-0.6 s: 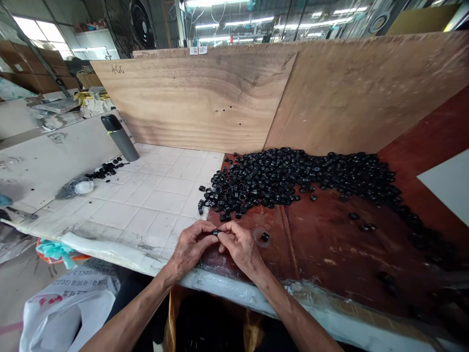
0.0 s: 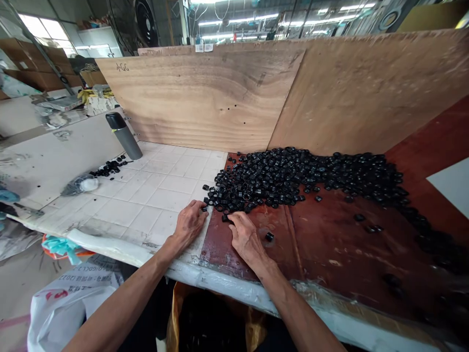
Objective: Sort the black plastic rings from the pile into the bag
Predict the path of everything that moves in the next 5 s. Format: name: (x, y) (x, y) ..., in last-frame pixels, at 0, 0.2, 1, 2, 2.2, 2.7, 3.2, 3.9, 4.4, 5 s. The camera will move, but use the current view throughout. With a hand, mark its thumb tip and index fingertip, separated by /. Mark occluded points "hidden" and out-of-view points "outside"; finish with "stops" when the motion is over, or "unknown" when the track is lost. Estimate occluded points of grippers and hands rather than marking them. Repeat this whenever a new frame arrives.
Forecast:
black plastic ring: (204, 208) (216, 220) (223, 221) (222, 223) (224, 222) (223, 223) (227, 230) (223, 223) (222, 229) (219, 236)
left hand: (208, 214)/(209, 208) (215, 224)/(215, 218) (219, 225)/(215, 224) (223, 230)/(222, 222) (224, 229)/(222, 222) (224, 230)/(222, 222) (225, 233)/(225, 224) (224, 229)/(222, 221) (222, 232)/(221, 224) (220, 239)/(219, 230)
right hand: (234, 227)/(225, 217) (232, 225)/(229, 221) (228, 226)/(229, 222) (226, 224)/(225, 226) (226, 227)/(226, 226) (228, 227)/(226, 219) (230, 223)/(230, 232) (227, 227)/(228, 234) (227, 231)/(225, 230) (223, 234)/(221, 236)

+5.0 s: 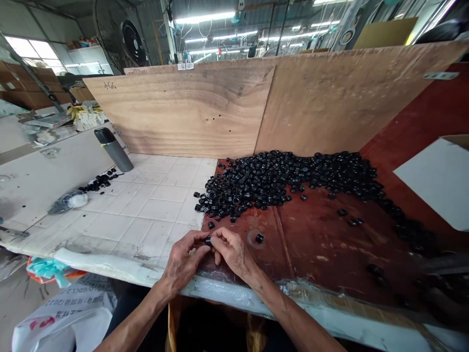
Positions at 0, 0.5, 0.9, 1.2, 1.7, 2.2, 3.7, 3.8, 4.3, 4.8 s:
black plastic ring: (211, 226) (211, 226) (220, 226) (229, 226) (214, 229) (215, 232) (215, 229) (215, 229) (214, 228) (213, 232)
left hand: (210, 245)/(210, 236) (203, 259)/(211, 249) (204, 224)/(212, 224) (216, 222)/(219, 223) (214, 236)/(211, 227) (217, 235)/(216, 229) (217, 233)/(215, 229) (218, 235)/(216, 229) (216, 233)/(214, 228) (214, 237)/(213, 233)
right hand: (213, 240)/(211, 242) (208, 243)/(212, 253) (215, 239)/(205, 227) (227, 229)/(222, 225) (220, 229)/(217, 228) (219, 231)/(219, 231) (221, 231)/(217, 232) (220, 229)/(221, 238) (218, 232)/(220, 233) (216, 235)/(216, 238)

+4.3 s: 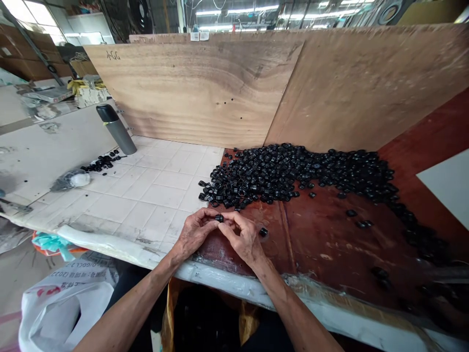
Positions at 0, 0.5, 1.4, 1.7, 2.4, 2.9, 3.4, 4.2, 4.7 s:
left hand: (221, 223)/(219, 218) (219, 227)/(217, 222) (212, 211)/(215, 207) (216, 216)/(216, 217) (224, 220)/(222, 213) (224, 219)/(223, 213) (223, 218)/(221, 212) (220, 224)/(219, 218) (223, 263)/(218, 261)
right hand: (223, 222)/(224, 223) (221, 225)/(220, 228) (239, 218)/(228, 210) (230, 219)/(227, 216) (228, 217)/(227, 211) (227, 215)/(225, 221) (226, 216)/(228, 227) (224, 224)/(223, 222) (248, 213)/(260, 215)

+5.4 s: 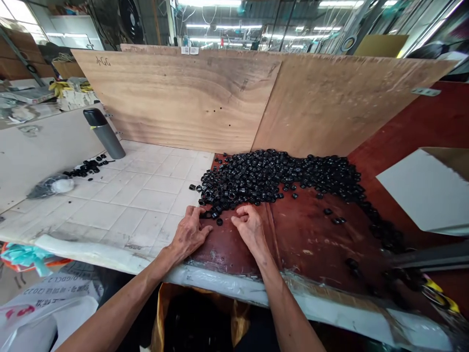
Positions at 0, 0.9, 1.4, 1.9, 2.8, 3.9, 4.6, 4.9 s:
black plastic ring: hidden (228, 216) (221, 221) (215, 220) (216, 219) (215, 215) (210, 244) hidden
left hand: (208, 226)/(209, 210) (206, 225)/(205, 219) (208, 225)/(211, 219) (209, 224)/(212, 215) (215, 224)/(215, 217) (213, 222)/(213, 215) (207, 248)/(211, 245) (213, 226)/(214, 220)
right hand: (233, 216)/(235, 214) (226, 220)/(225, 214) (222, 225)/(220, 220) (220, 225)/(216, 218) (220, 222)/(218, 217) (216, 222)/(219, 230) (214, 229)/(218, 240) (235, 216)/(232, 202)

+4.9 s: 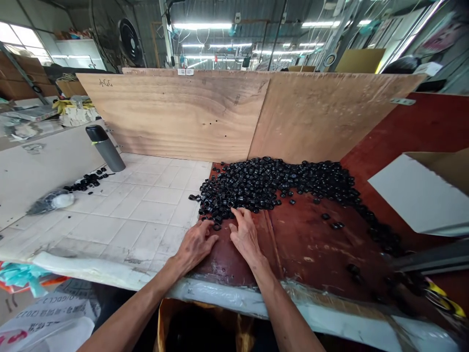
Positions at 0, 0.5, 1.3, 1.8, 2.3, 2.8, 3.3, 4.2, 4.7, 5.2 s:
right hand: (235, 225)/(232, 211) (228, 227)/(225, 224) (221, 230)/(219, 224) (222, 227)/(220, 226) (223, 227)/(222, 218) (222, 226)/(222, 233) (222, 224)/(221, 231) (223, 227)/(217, 225) (224, 220)/(224, 231) (225, 222)/(221, 229)

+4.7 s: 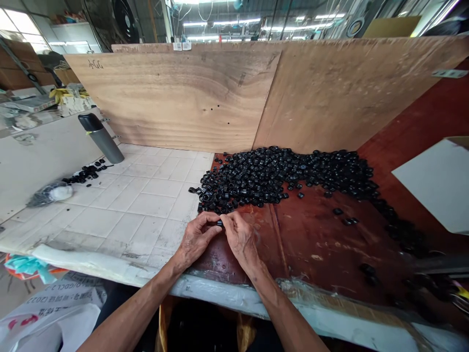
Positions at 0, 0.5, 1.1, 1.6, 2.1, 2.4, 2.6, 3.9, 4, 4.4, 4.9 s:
black plastic ring: (219, 223) (220, 221) (217, 223) (231, 238) (246, 254) stops
bunch of black plastic rings: (226, 184) (226, 184) (226, 184) (226, 184) (226, 184) (226, 184) (235, 181) (233, 210) (234, 208) (243, 196) (227, 222)
left hand: (221, 228)/(221, 222) (218, 226)/(218, 219) (217, 227)/(217, 222) (200, 257)/(214, 250) (195, 217)/(192, 209) (207, 174)/(202, 169) (217, 169)/(215, 165) (224, 187)/(224, 185) (222, 177)/(220, 174) (231, 179)/(230, 175) (227, 200)/(228, 192)
right hand: (225, 216)/(224, 227) (225, 218)/(221, 225) (221, 226)/(219, 225) (209, 238)/(214, 252) (270, 205)/(277, 201) (262, 190)/(274, 183) (257, 188)/(268, 181) (249, 206)/(251, 199) (257, 202)/(259, 197) (261, 203)/(262, 198) (255, 212)/(251, 212)

